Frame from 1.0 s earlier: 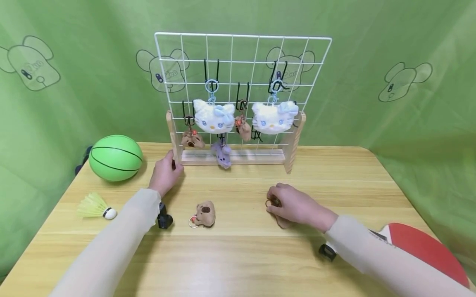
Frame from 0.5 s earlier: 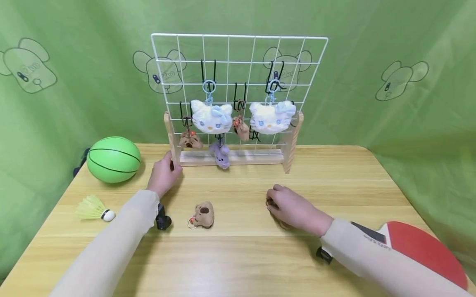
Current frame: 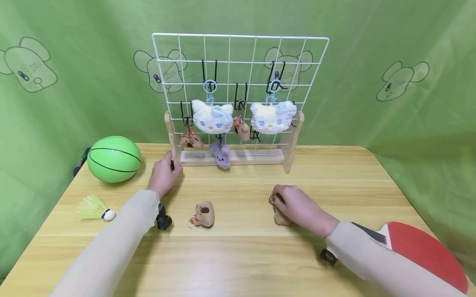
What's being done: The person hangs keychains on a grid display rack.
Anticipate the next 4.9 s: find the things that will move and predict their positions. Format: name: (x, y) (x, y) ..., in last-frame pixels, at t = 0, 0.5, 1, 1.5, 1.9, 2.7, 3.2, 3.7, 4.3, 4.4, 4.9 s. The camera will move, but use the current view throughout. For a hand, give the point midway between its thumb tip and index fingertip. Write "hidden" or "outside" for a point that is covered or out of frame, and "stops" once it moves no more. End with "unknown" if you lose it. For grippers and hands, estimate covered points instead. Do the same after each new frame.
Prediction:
brown plush animal keychain: (281, 215) (280, 213) (276, 198) (263, 173) (258, 164) (254, 155) (254, 154) stops
right hand: (284, 198) (284, 191) (283, 172) (279, 148) (274, 141) (272, 134) (274, 135) (277, 150) (228, 193) (218, 198) (205, 218)

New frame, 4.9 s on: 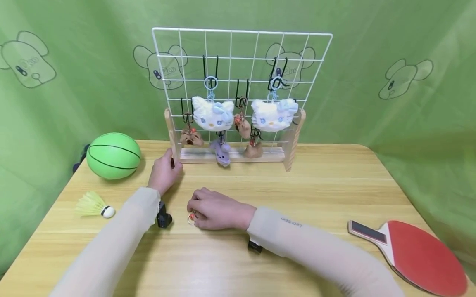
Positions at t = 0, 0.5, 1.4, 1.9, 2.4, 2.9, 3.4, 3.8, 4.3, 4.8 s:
brown plush animal keychain: (196, 217) (193, 217) (220, 216) (236, 214) (265, 189) (287, 161) (288, 147) (286, 142) stops
right hand: (205, 216) (203, 216) (224, 200) (251, 190) (280, 168) (305, 138) (308, 123) (306, 120) (303, 119) (308, 122)

